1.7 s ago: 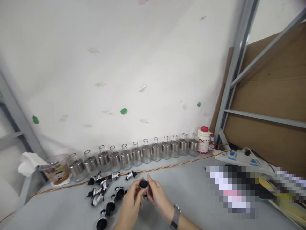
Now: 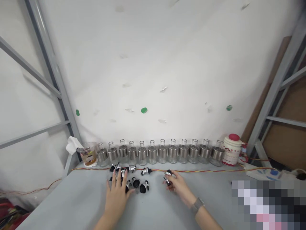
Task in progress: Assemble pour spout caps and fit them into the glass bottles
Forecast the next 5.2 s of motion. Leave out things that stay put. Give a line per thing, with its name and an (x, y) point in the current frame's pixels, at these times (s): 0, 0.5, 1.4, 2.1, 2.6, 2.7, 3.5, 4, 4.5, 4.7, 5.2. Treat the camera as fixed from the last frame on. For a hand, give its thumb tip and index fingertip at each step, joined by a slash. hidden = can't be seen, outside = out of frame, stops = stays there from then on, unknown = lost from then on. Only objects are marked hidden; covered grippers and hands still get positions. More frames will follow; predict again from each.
black and silver pour spout: (168, 178) (168, 171) (161, 138) (163, 139) (162, 138) (162, 138) (162, 141) stops
black and silver pour spout: (144, 187) (151, 184) (153, 186) (153, 186) (156, 188) (156, 188) (155, 187) (155, 187) (155, 187) (155, 188) (152, 183)
left hand: (131, 187)/(128, 172) (152, 187)/(154, 175) (150, 196)/(157, 183) (150, 196)/(157, 183) (153, 198)/(159, 186) (153, 197)/(159, 186) (152, 198)/(159, 184) (151, 197)/(159, 184) (151, 198)/(159, 186) (151, 197)/(159, 186) (143, 181)/(138, 165)
right hand: (166, 175)/(165, 173) (169, 171)/(168, 170) (162, 135)/(160, 137) (162, 144)/(161, 137) (161, 144)/(159, 139) (162, 144)/(160, 139) (161, 145)/(162, 135) (161, 148)/(158, 140) (160, 146)/(160, 142) (160, 147)/(159, 143) (148, 167)/(148, 164)

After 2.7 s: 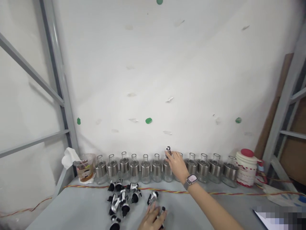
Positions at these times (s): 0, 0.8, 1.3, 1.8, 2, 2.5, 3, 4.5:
black and silver pour spout: (153, 197) (153, 197) (153, 197) (153, 197) (153, 197) (149, 199) (157, 152) (156, 157)
black and silver pour spout: (162, 214) (161, 214) (161, 214) (161, 214) (161, 214) (158, 207) (154, 200) (154, 200)
left hand: (159, 227)/(166, 212) (157, 228)/(165, 210) (157, 228)/(166, 210) (156, 228)/(166, 211) (156, 228)/(166, 212) (148, 206)/(142, 185) (152, 225)/(155, 196) (137, 202)/(137, 188)
right hand: (168, 159)/(165, 152) (168, 160)/(168, 148) (167, 163)/(164, 154) (166, 161)/(166, 156) (166, 162)/(165, 156) (154, 188)/(153, 184) (157, 148)/(157, 145) (160, 173)/(158, 163)

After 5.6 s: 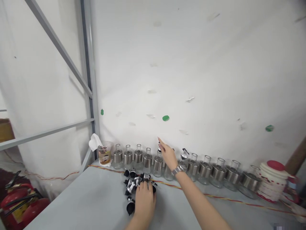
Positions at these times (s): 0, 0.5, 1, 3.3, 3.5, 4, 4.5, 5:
black and silver pour spout: (153, 188) (153, 188) (153, 188) (153, 188) (164, 195) (160, 182) (149, 142) (148, 144)
black and silver pour spout: (131, 206) (131, 206) (131, 206) (131, 206) (133, 198) (136, 185) (125, 139) (124, 141)
left hand: (153, 192)/(152, 183) (154, 193)/(152, 184) (155, 195)/(153, 187) (150, 191)/(152, 189) (134, 199)/(136, 195) (137, 186)/(139, 177) (124, 137)/(125, 133) (122, 138)/(123, 135)
right hand: (161, 146)/(159, 138) (161, 149)/(156, 142) (158, 155)/(157, 148) unknown

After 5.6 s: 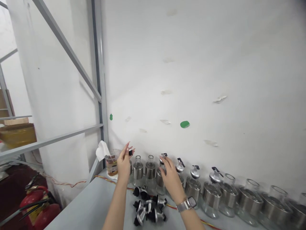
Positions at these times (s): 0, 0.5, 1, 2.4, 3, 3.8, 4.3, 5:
black and silver pour spout: (130, 151) (135, 152) (138, 152) stops
black and silver pour spout: hidden hidden hidden (145, 192) (137, 207) (124, 169) (126, 150) (126, 153)
black and silver pour spout: hidden hidden hidden hidden (152, 197) (154, 169) (159, 154) (152, 152)
left hand: (129, 149)/(129, 143) (136, 156)/(141, 149) (142, 160)/(142, 151) (145, 193)/(144, 187) (143, 204)/(138, 202) (128, 169)/(128, 162) (130, 158)/(132, 150) (129, 160)/(131, 151)
right hand: (162, 167)/(159, 157) (164, 167)/(159, 157) (164, 167)/(159, 160) (165, 196)/(161, 196) (153, 207)/(152, 200) (157, 166)/(154, 165) (156, 162)/(156, 152) (149, 161)/(148, 149)

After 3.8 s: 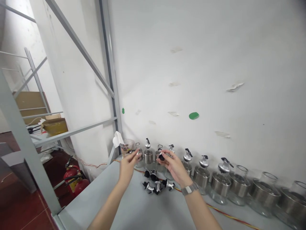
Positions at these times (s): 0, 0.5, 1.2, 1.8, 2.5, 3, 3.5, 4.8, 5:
black and silver pour spout: (135, 154) (137, 140) (137, 142) stops
black and silver pour spout: (162, 156) (167, 144) (161, 142) (160, 146) stops
black and silver pour spout: (169, 185) (169, 185) (169, 185) (169, 185) (169, 185) (167, 188) (173, 190) (291, 172) (298, 176)
left hand: (139, 154)/(139, 149) (141, 146)/(143, 140) (140, 148)/(141, 140) (140, 149)/(142, 142) (138, 149)/(142, 142) (141, 160)/(142, 156) (152, 182)/(152, 183) (214, 197)/(208, 194) (211, 196)/(206, 191)
right hand: (163, 153)/(162, 152) (163, 150)/(164, 141) (158, 149)/(156, 139) (157, 151)/(156, 144) (161, 159)/(156, 148) (172, 193)/(166, 184) (178, 196)/(173, 191) (296, 168)/(293, 171) (304, 169)/outside

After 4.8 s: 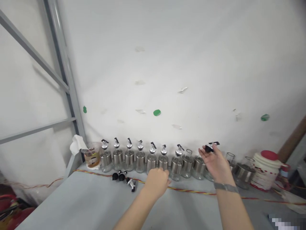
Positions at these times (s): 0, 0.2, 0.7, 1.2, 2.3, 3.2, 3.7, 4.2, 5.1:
black and silver pour spout: (210, 148) (213, 150) (195, 148) (191, 150) stops
black and silver pour spout: hidden hidden hidden hidden (165, 164) (169, 165) (226, 142) (212, 147) (204, 151)
black and silver pour spout: (131, 185) (131, 185) (131, 185) (131, 185) (131, 185) (131, 185) (131, 185) (139, 188) (141, 187)
left hand: (170, 180)/(167, 178) (169, 179)/(166, 176) (169, 179)/(165, 176) (169, 179)/(165, 176) (168, 159)/(163, 153) (157, 162)/(158, 164) (136, 185)/(136, 178) (141, 187)/(140, 184) (140, 185)/(140, 187)
right hand: (212, 144)/(211, 147) (215, 145)/(217, 147) (194, 149)/(193, 143) (188, 152)/(185, 148) (176, 168)/(167, 153) (172, 169)/(167, 163) (232, 142)/(223, 144) (212, 149)/(209, 145) (206, 154)/(199, 151)

